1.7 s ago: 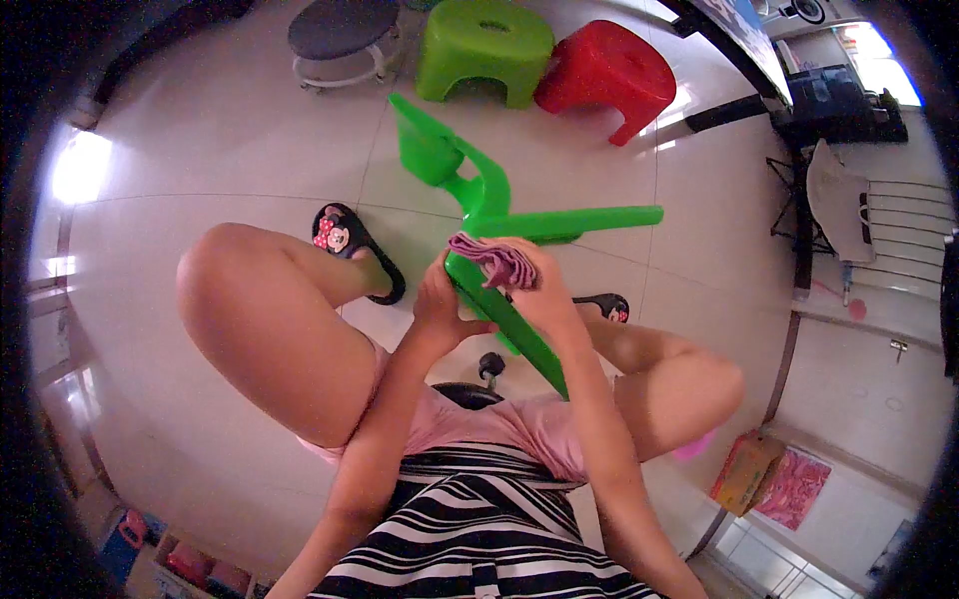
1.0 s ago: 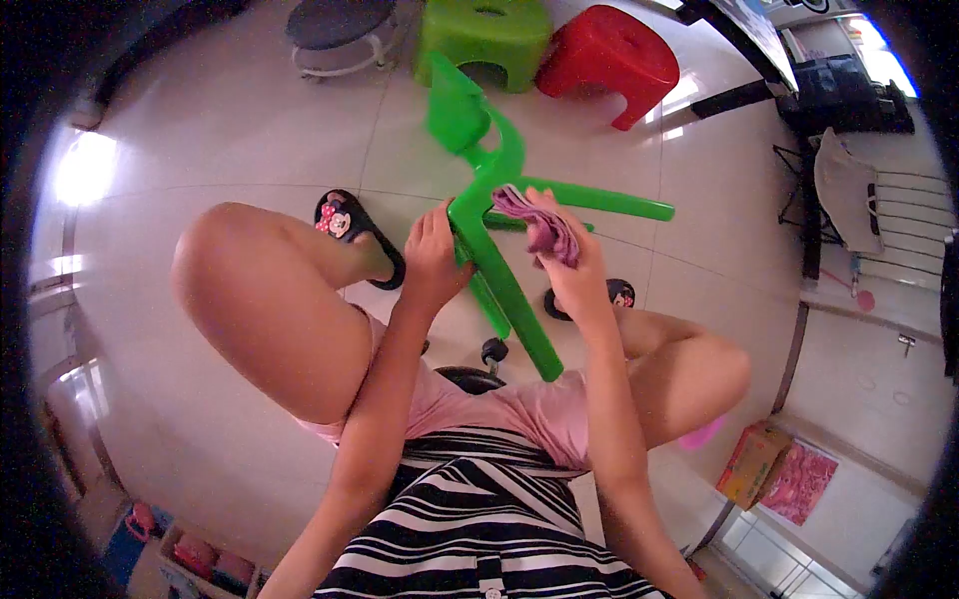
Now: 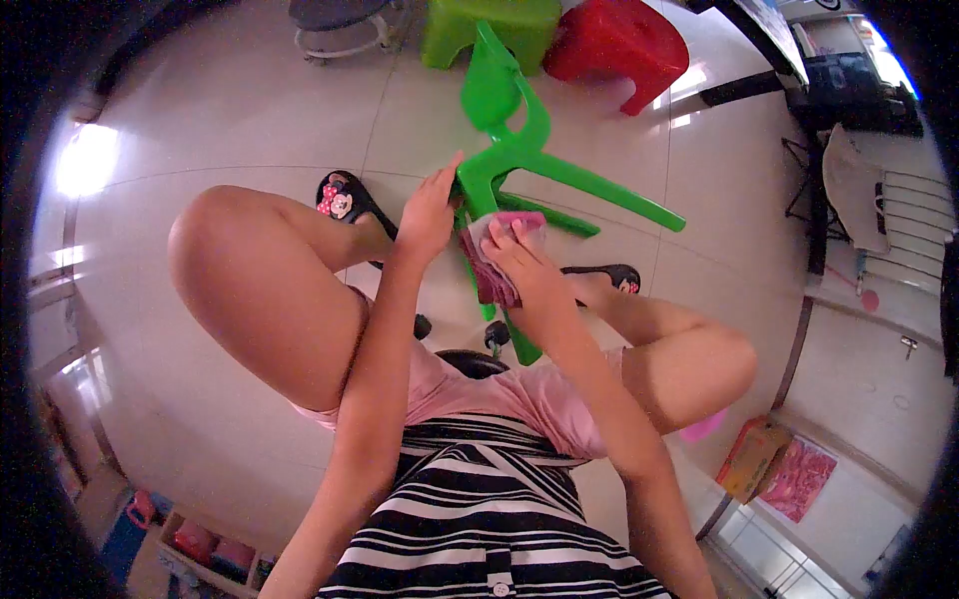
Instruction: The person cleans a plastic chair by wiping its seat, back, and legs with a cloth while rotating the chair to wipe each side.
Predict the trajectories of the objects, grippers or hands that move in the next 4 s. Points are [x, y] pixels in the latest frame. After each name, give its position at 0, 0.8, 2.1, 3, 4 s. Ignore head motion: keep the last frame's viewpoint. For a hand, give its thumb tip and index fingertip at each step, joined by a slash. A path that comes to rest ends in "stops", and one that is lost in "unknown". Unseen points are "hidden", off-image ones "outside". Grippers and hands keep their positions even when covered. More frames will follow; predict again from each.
green plastic chair: [498, 165] [496, 162] [499, 141] stops
pink and grey cloth: [498, 255] [513, 337] [466, 286] [479, 147] [479, 240]
left hand: [451, 200]/[457, 153] [449, 193]/[461, 154] [437, 269]/[465, 252] [450, 256]/[487, 262] [455, 265]/[477, 268]
right hand: [512, 291]/[487, 242] [516, 374]/[510, 325] [472, 315]/[455, 262] [492, 170]/[484, 123] [491, 272]/[475, 218]

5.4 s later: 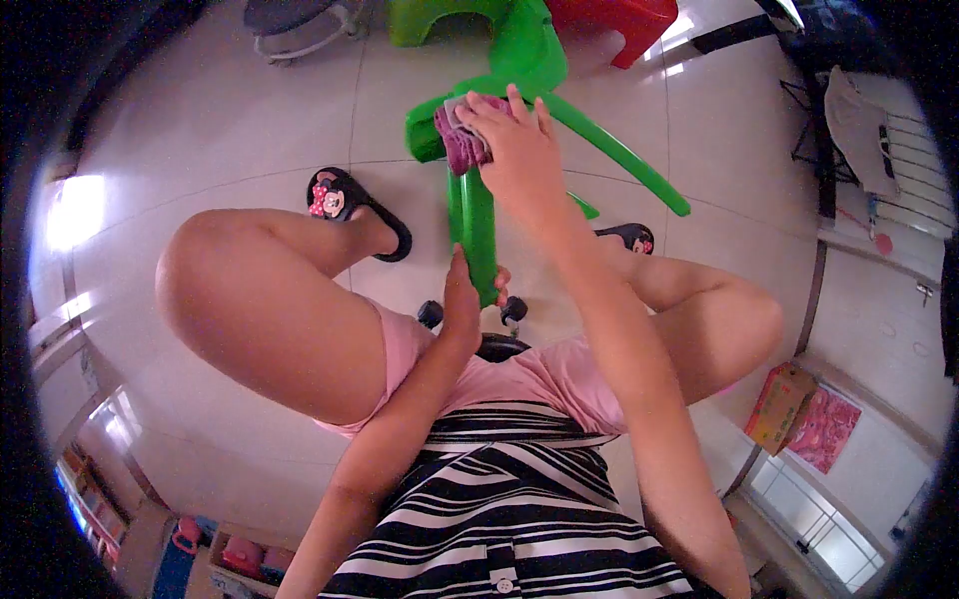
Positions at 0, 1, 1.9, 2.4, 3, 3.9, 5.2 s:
pink and grey cloth: [466, 133] [469, 195] [523, 296] [530, 253] [504, 233] [496, 246] [498, 248]
left hand: [456, 243]/[490, 257] [427, 247]/[464, 228] [416, 247]/[463, 220] [434, 245]/[462, 227] [436, 231]/[452, 226] [423, 240]/[436, 224] [440, 213]/[499, 205]
right hand: [490, 151]/[461, 109] [482, 232]/[463, 172] [516, 301]/[509, 271] [536, 231]/[524, 222] [531, 184]/[486, 193] [511, 237]/[509, 210] [511, 179]/[511, 166]

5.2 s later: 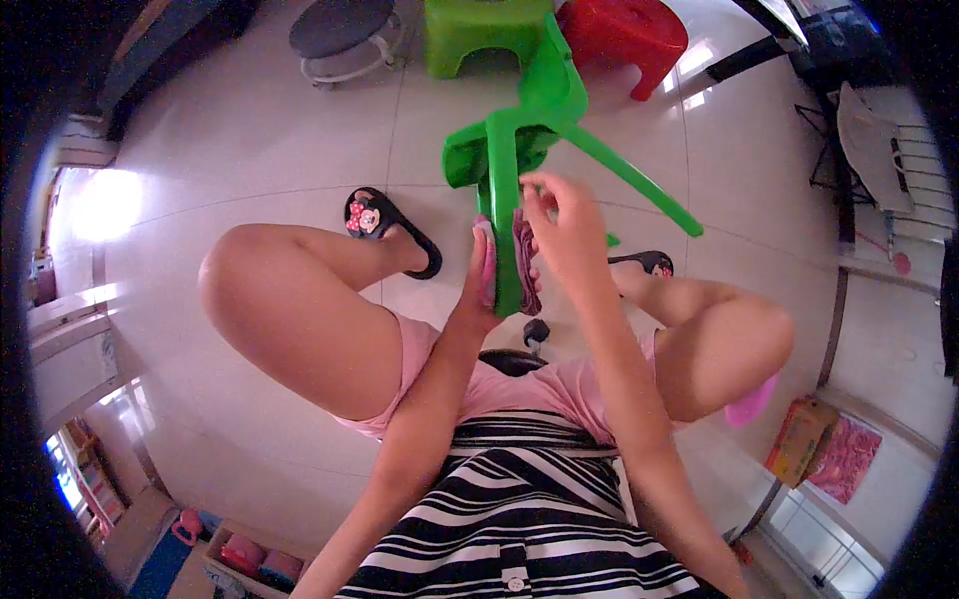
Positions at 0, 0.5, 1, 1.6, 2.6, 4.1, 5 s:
pink and grey cloth: [520, 262] [521, 262] [519, 243] [512, 173] [518, 189] [517, 238] [508, 162]
left hand: [469, 228]/[522, 224] [470, 224]/[530, 224] [469, 202]/[530, 203] [468, 132]/[518, 136] [471, 157]/[523, 163] [477, 198]/[530, 198] [482, 116]/[517, 129]
right hand: [531, 196]/[531, 185] [507, 113]/[518, 111] [508, 104]/[517, 111] [506, 98]/[516, 105] [501, 110]/[512, 114] [503, 103]/[515, 114] [509, 90]/[518, 100]

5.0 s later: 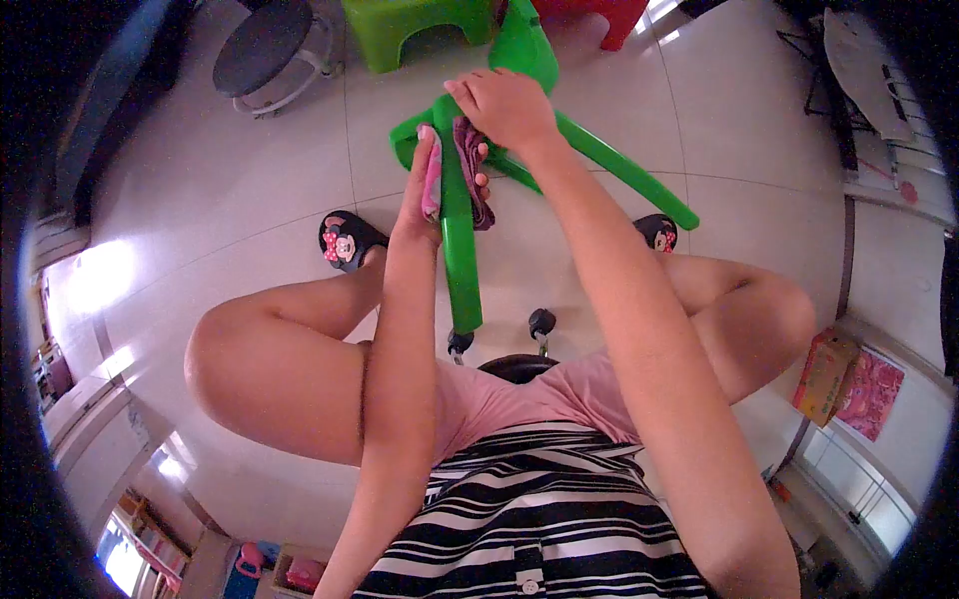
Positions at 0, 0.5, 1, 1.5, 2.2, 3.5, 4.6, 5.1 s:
green plastic chair: [474, 123] [467, 130] [467, 141] [470, 144] [470, 147] [473, 145] [470, 164] [471, 160]
pink and grey cloth: [468, 174] [476, 188] [488, 234] [505, 289] [511, 322] [469, 200] [516, 311] [520, 325]
left hand: [424, 127]/[471, 131] [430, 155]/[477, 155] [445, 199]/[493, 197] [468, 254]/[519, 246] [466, 278]/[525, 272] [454, 159]/[489, 180] [499, 278]/[529, 277] [505, 294]/[531, 291]
right hand: [450, 87]/[467, 92] [444, 91]/[469, 99] [444, 94]/[471, 109] [445, 96]/[474, 112] [446, 97]/[473, 113] [449, 99]/[471, 111] [444, 115]/[469, 126] [446, 111]/[470, 123]

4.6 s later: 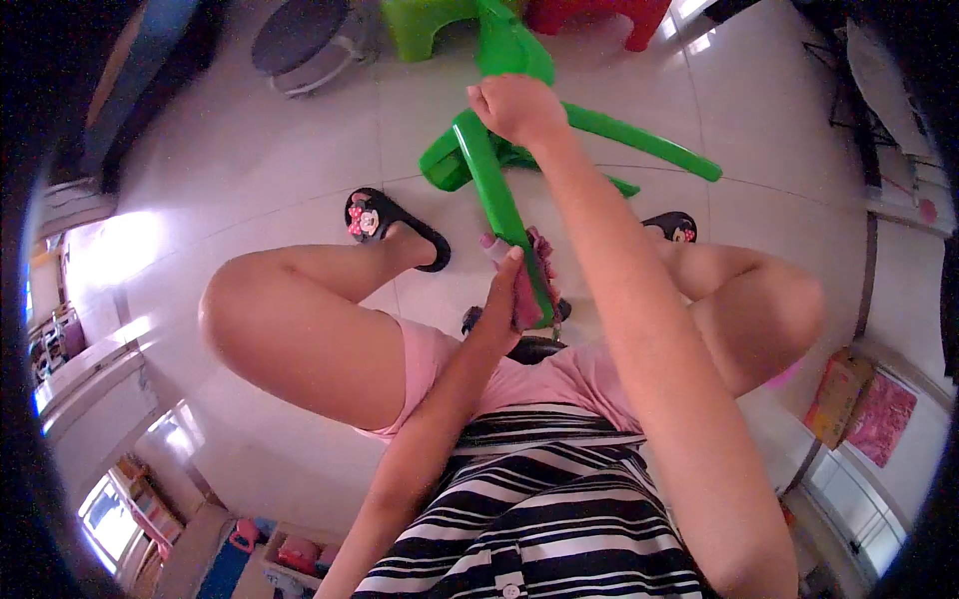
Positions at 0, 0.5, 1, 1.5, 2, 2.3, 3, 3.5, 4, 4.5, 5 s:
pink and grey cloth: [527, 282] [531, 297] [511, 238] [483, 173] [489, 178] [495, 199] [526, 281] [527, 293] [542, 289] [549, 288] [588, 250]
left hand: [513, 247]/[542, 251] [518, 263]/[544, 265] [496, 199]/[516, 203] [469, 131]/[497, 141] [481, 141]/[505, 159] [488, 161]/[508, 173] [522, 252]/[537, 255] [518, 262]/[542, 265] [469, 260]/[544, 243] [491, 251]/[550, 253] [490, 237]/[516, 235]
right hand: [468, 93]/[492, 107] [470, 90]/[493, 104] [468, 93]/[489, 103] [473, 86]/[496, 100] [476, 83]/[494, 101] [469, 93]/[487, 105] [472, 98]/[487, 104] [473, 95]/[492, 101] [563, 220]/[568, 213] [540, 284]/[544, 265] [600, 232]/[594, 231]

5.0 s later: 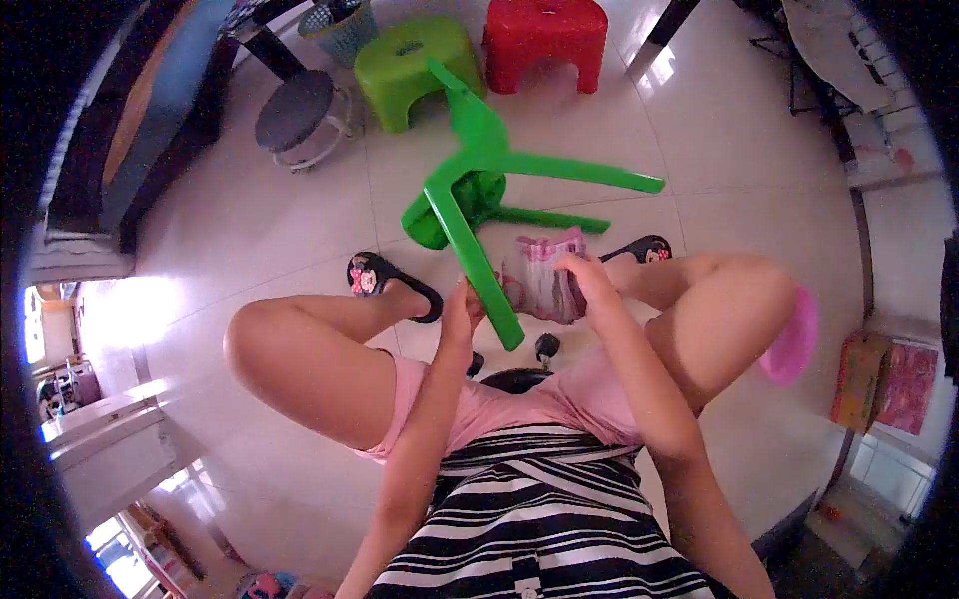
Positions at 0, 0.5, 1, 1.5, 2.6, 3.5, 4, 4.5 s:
pink and grey cloth: [548, 276] [541, 262] [558, 253] [551, 253] [481, 119] [475, 153] [472, 150] [461, 157]
left hand: [462, 276]/[486, 273] [483, 278]/[485, 276] [441, 289]/[441, 278] [444, 260]/[445, 259] [460, 227]/[417, 185] [460, 230]/[419, 189] [462, 231]/[419, 191] [465, 234]/[422, 197]
right hand: [555, 257]/[552, 258] [557, 253]/[553, 242] [571, 244]/[568, 232] [572, 240]/[552, 235] [503, 140]/[489, 111] [477, 154]/[485, 127] [476, 159]/[477, 129] [464, 158]/[452, 135]

